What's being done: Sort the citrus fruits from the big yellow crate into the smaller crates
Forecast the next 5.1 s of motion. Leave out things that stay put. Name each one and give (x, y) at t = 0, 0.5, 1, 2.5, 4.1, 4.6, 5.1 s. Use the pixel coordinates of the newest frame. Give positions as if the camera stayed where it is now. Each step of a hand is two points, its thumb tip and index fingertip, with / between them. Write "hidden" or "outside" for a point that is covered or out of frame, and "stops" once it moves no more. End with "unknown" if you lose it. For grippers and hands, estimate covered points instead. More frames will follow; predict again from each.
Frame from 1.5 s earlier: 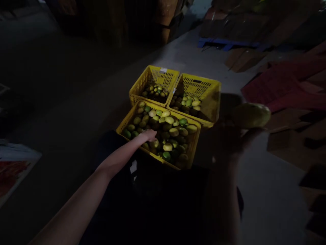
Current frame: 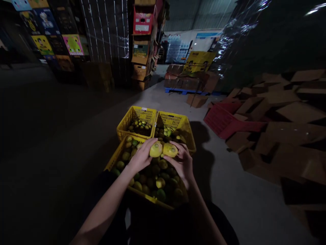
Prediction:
large yellow lemon: (170, 150) (171, 158) (162, 157) (165, 158) (154, 154) (154, 154) (155, 157)
smooth yellow lemon: (156, 150) (158, 158) (151, 154) (143, 149) (143, 146) (144, 150) (144, 154)
left hand: (149, 155)/(158, 139) (165, 160)/(162, 149) (152, 146)/(153, 148) (142, 144)/(146, 141) (136, 137)/(142, 140) unknown
right hand: (164, 156)/(170, 142) (170, 146)/(164, 152) (159, 150)/(160, 151) (167, 147)/(163, 151) (149, 157)/(156, 145) (151, 155)/(159, 144) (157, 151)/(153, 151)

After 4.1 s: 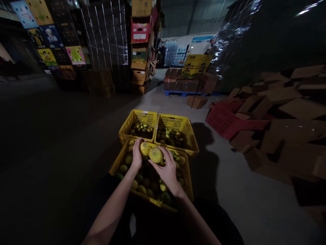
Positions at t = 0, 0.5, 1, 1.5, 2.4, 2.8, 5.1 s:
large yellow lemon: (156, 155) (157, 155) (158, 159) (163, 157) (163, 161) (163, 161) hidden
smooth yellow lemon: (145, 148) (146, 152) (146, 156) (143, 151) (141, 152) (142, 154) (157, 166)
right hand: (151, 159)/(158, 147) (153, 157)/(161, 146) (159, 152)/(155, 153) (166, 150)/(163, 149) (166, 151)/(161, 154) (166, 149)/(162, 151) (161, 160)/(161, 161)

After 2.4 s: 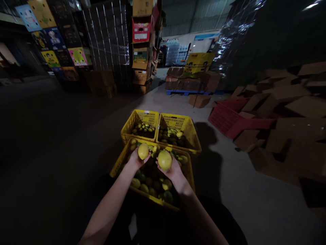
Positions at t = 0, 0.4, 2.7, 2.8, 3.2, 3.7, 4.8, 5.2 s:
smooth yellow lemon: (143, 151) (144, 154) (159, 165) (149, 188) (162, 165) (178, 135) stops
left hand: (142, 146)/(147, 145) (144, 144)/(148, 147) (144, 176)/(142, 170) (139, 173)/(136, 167) (131, 173)/(131, 169) (135, 176)/(133, 172) unknown
right hand: (168, 150)/(163, 153) (168, 148)/(164, 151) (163, 159)/(162, 160) (151, 179)/(153, 177) unknown

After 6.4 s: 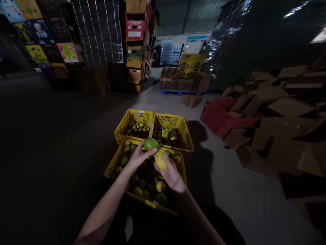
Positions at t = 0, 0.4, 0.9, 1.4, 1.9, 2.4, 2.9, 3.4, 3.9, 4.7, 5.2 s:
blemished yellow lemon: (161, 160) (168, 154) (166, 155) (163, 158) (161, 158) (160, 160) (160, 163) (162, 158) (163, 156) (168, 155) (161, 159)
round green citrus: (150, 144) (152, 149) (152, 149) (151, 150) (149, 149) (147, 154) (147, 155) (148, 152) (150, 154) (145, 147) (144, 151)
left hand: (156, 149)/(151, 145) (157, 159)/(149, 144) (156, 159)/(153, 142) (149, 146)/(152, 140) (147, 143)/(150, 142) (146, 143)/(152, 146) (145, 142)/(150, 147) (145, 143)/(151, 153) (149, 146)/(147, 148) (141, 142)/(148, 142) (141, 143)/(148, 146)
right hand: (163, 154)/(160, 153) (161, 158)/(169, 147) (159, 157)/(165, 147) (166, 150)/(163, 149) (168, 147)/(160, 151) unknown

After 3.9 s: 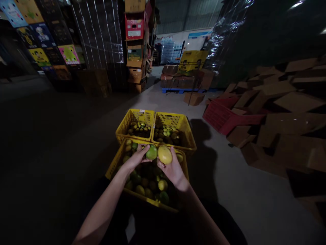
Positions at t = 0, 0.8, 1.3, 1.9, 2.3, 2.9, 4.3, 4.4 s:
blemished yellow lemon: (165, 154) (169, 154) (162, 157) (166, 159) (168, 162) (162, 153) (141, 136) (137, 124)
round green citrus: (151, 152) (146, 146) (145, 150) (141, 150) (142, 156) (141, 146) (130, 151) (129, 152)
left hand: (150, 145)/(148, 147) (142, 141)/(149, 141) (142, 142)/(149, 145) (142, 142)/(145, 143) (144, 144)/(147, 150) (136, 143)/(144, 141) (128, 147)/(128, 143) (127, 147)/(128, 144)
right hand: (170, 146)/(162, 153) (174, 144)/(168, 147) (166, 147)/(159, 150) (169, 147)/(162, 151) (171, 150)/(163, 155) (166, 149)/(161, 145) (156, 145)/(152, 143) (164, 140)/(157, 136)

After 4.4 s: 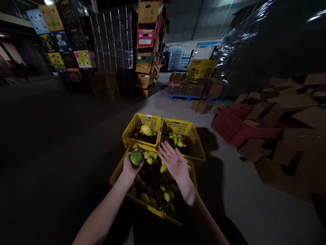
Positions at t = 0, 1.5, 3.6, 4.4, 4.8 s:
small light green citrus: hidden hidden (190, 168) (176, 175) (178, 172)
plump yellow lemon: hidden hidden (152, 170) (157, 165) (158, 163)
left hand: (135, 152)/(135, 149) (137, 164)/(138, 168) (157, 173)/(152, 171) (154, 154)/(161, 155) (154, 151)/(163, 154)
right hand: (174, 148)/(166, 143) (199, 158)/(197, 152) (191, 160)/(191, 160) (180, 162)/(178, 166) (185, 159)/(181, 162)

